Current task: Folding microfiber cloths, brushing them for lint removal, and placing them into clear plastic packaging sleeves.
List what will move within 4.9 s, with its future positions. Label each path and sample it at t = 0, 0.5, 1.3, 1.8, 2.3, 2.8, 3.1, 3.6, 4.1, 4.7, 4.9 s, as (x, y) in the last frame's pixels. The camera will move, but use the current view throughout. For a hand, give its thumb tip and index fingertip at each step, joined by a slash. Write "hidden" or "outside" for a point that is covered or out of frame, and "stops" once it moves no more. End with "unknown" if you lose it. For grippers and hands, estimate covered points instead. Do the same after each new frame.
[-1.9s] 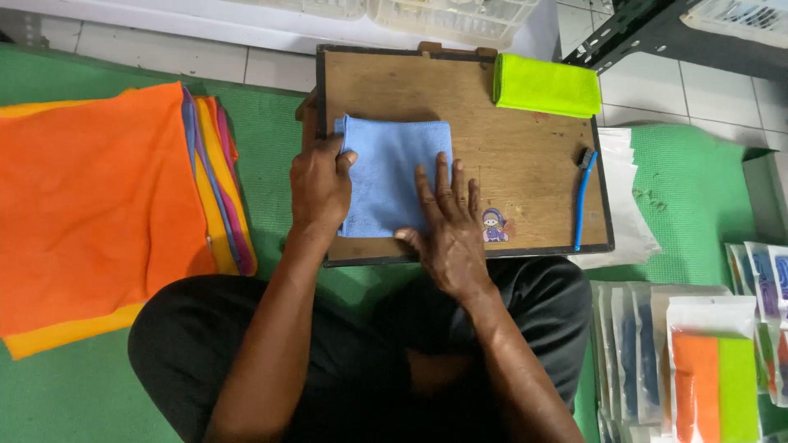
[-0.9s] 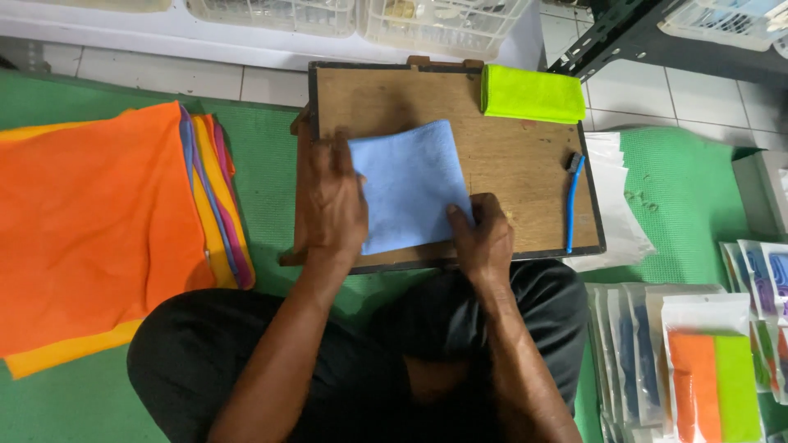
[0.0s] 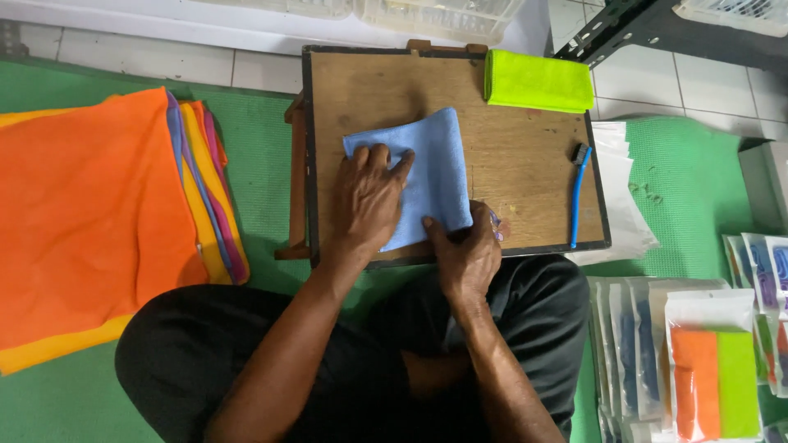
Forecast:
light blue microfiber cloth: (414, 181) (393, 182) (383, 185) (382, 188) (383, 193) (427, 204) (457, 205) (449, 209) (472, 215) (524, 155) (532, 151)
blue lint brush: (577, 193) (577, 193) (577, 193) (577, 193) (577, 193) (577, 193) (577, 193) (577, 193) (577, 193) (577, 193) (603, 172)
left hand: (401, 180)/(410, 158) (372, 149)/(376, 155) (366, 151)/(349, 120) (368, 159)/(379, 115) (394, 162)/(382, 124) (410, 179)/(399, 145) (439, 170)/(430, 151) (438, 179)/(426, 166) (466, 181)/(455, 168) (503, 140)/(486, 119) (518, 140)/(489, 111)
right hand: (426, 221)/(461, 211) (417, 231)/(406, 197) (402, 231)/(384, 210) (361, 252)/(386, 196) (396, 230)/(419, 198) (464, 224)/(474, 206) (498, 210)/(497, 202) (422, 256)/(458, 186) (500, 217)/(533, 183) (572, 141)/(595, 129) (576, 190)/(603, 178)

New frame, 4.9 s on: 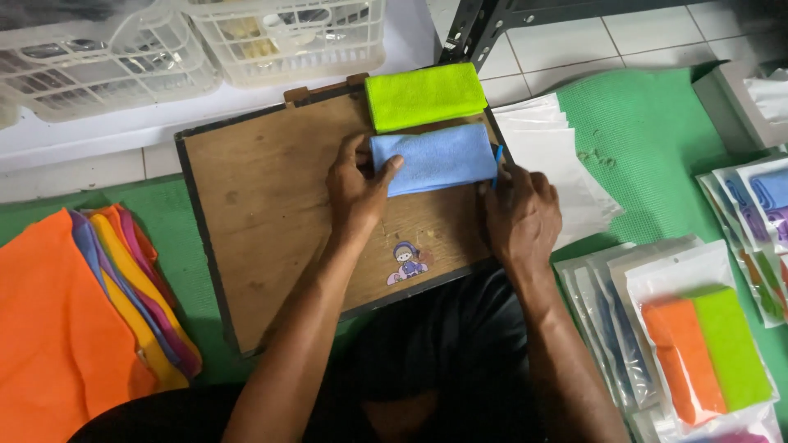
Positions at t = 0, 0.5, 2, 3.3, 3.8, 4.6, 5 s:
blue lint brush: (499, 166) (439, 259) (350, 213) (332, 197) (347, 209) stops
left hand: (404, 158)/(369, 135) (415, 171)/(379, 139) (312, 233)/(302, 188) (317, 238)/(305, 189) (315, 244)/(305, 196) (317, 243)/(311, 194) (318, 245)/(315, 196)
right hand: (484, 189)/(508, 169) (452, 286)/(449, 270) (366, 236)/(363, 230) (341, 222)/(337, 205) (445, 141)/(432, 119) (525, 174)/(521, 154) (544, 169)/(541, 152)

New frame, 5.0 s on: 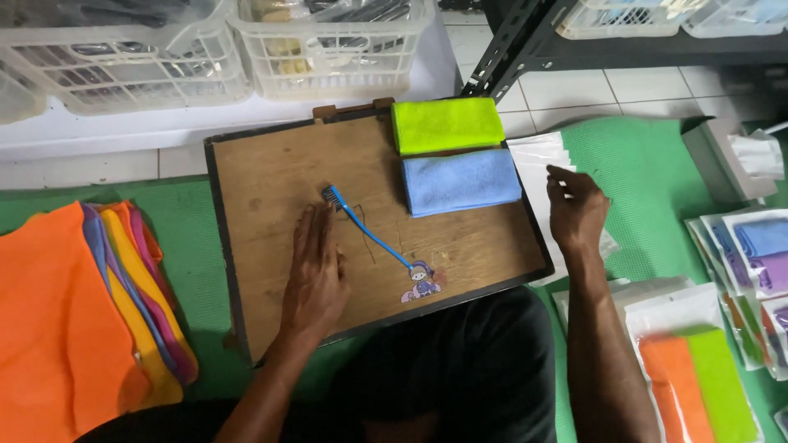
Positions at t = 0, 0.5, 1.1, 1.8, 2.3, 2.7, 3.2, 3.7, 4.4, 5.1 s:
lime green folded cloth: (448, 126) (436, 121) (426, 111) (465, 154) stops
clear white-backed plastic sleeve: hidden hidden hidden hidden (550, 179) (564, 196) (588, 179) (602, 190) (704, 201) (326, 304)
left hand: (333, 255)/(333, 207) (336, 260)/(325, 211) (332, 258)/(327, 206) (341, 268)/(356, 215) (342, 251)/(368, 202) (537, 286)/(563, 262) (605, 235)/(602, 228) (610, 231)/(612, 232) (718, 236)/(689, 233) (311, 398)/(313, 379)
right hand: (553, 184)/(550, 168) (442, 118)/(422, 92) (416, 140)/(430, 121) (539, 108)/(530, 88) (526, 226)/(554, 205) (571, 233)/(619, 224) (613, 232)/(608, 238) (626, 243)/(644, 229) (676, 240)/(717, 216) (341, 394)/(316, 354)

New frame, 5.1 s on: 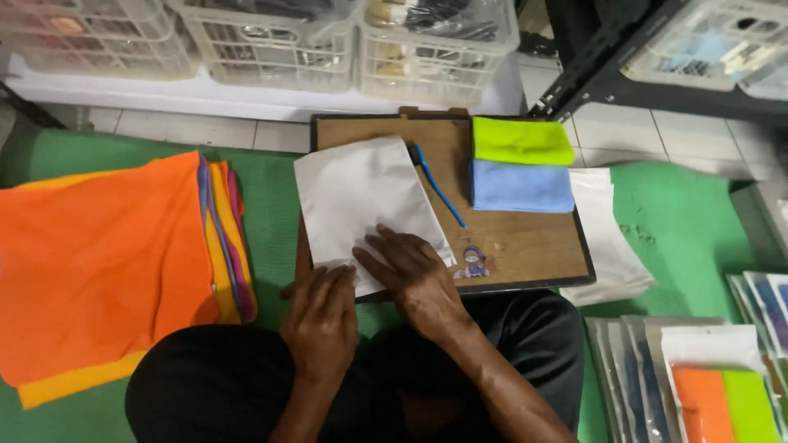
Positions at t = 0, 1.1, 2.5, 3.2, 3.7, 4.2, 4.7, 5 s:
light blue microfiber cloth: (522, 187) (522, 187) (477, 163) (498, 177) (460, 249) (413, 292) (406, 283) (404, 267)
clear white-backed plastic sleeve: (368, 212) (352, 256) (348, 228) (353, 219) (324, 226) stops
left hand: (347, 287)/(351, 269) (396, 335)/(380, 305) (309, 222)/(250, 201) (389, 315)/(385, 272) (405, 294)/(378, 240) (399, 279)/(400, 281) (393, 283)/(396, 275) (396, 280)/(400, 270)
right hand: (374, 283)/(357, 248) (387, 244)/(355, 203) (478, 161)/(474, 139) (493, 183)/(491, 161) (459, 253)/(468, 247) (421, 292)/(435, 241) (403, 306)/(411, 250) (392, 305)/(402, 248)

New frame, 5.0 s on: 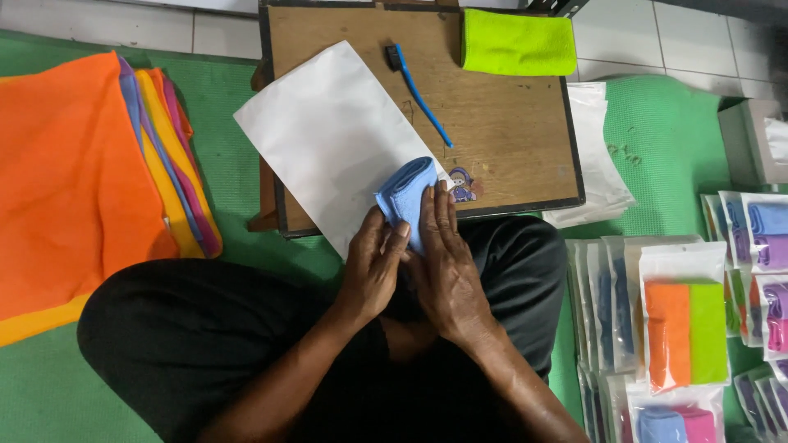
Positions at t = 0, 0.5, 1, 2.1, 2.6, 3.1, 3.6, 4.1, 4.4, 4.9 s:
light blue microfiber cloth: (410, 212) (408, 208) (412, 213) (429, 307) (407, 343) (411, 219) (375, 181) (469, 225) (442, 241) (395, 223)
left hand: (409, 223)/(411, 213) (394, 222)/(403, 206) (400, 228)/(409, 206) (373, 301)/(374, 284) (382, 330)/(384, 325) (370, 183)/(366, 171) (348, 167)/(348, 138) (363, 234)/(364, 210) (364, 234)/(365, 218) (359, 224)/(364, 212)
right hand: (399, 251)/(421, 188) (414, 243)/(414, 199) (413, 245)/(403, 217) (458, 322)/(463, 303) (429, 331)/(419, 313) (434, 206)/(419, 206) (389, 214)/(386, 184) (471, 239)/(472, 220) (450, 261)/(448, 243) (421, 248)/(400, 216)

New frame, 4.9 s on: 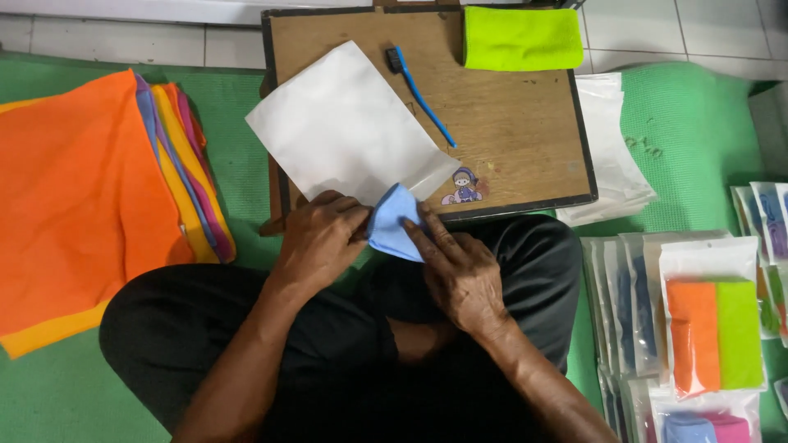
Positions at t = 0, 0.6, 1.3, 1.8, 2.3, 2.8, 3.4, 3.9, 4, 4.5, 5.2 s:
light blue microfiber cloth: (400, 229) (409, 213) (387, 185) (373, 194) (363, 183) (370, 176) (352, 185) (336, 193) (337, 191) (333, 172) (339, 173)
clear white-backed plastic sleeve: (351, 141) (385, 104) (333, 111) (340, 125) (367, 112) (379, 124) (356, 127) (336, 124) (339, 126) (343, 112) (358, 122)
left hand: (366, 229)/(371, 217) (379, 213)/(378, 209) (384, 202)/(385, 194) (346, 170)/(270, 131) (367, 197)/(351, 166) (365, 193)/(365, 161) (324, 166)/(338, 165) (303, 155)/(318, 157) (304, 157)/(317, 162) (315, 165)/(326, 160) (331, 167)/(332, 168)
right hand: (428, 253)/(405, 222) (416, 247)/(417, 205) (392, 232)/(379, 200) (380, 222)/(367, 188) (356, 219)/(350, 184) (360, 205)/(361, 163) (333, 209)/(331, 171) (370, 242)/(333, 214) (370, 237)/(335, 208) (353, 222)/(319, 187) (357, 224)/(330, 189)

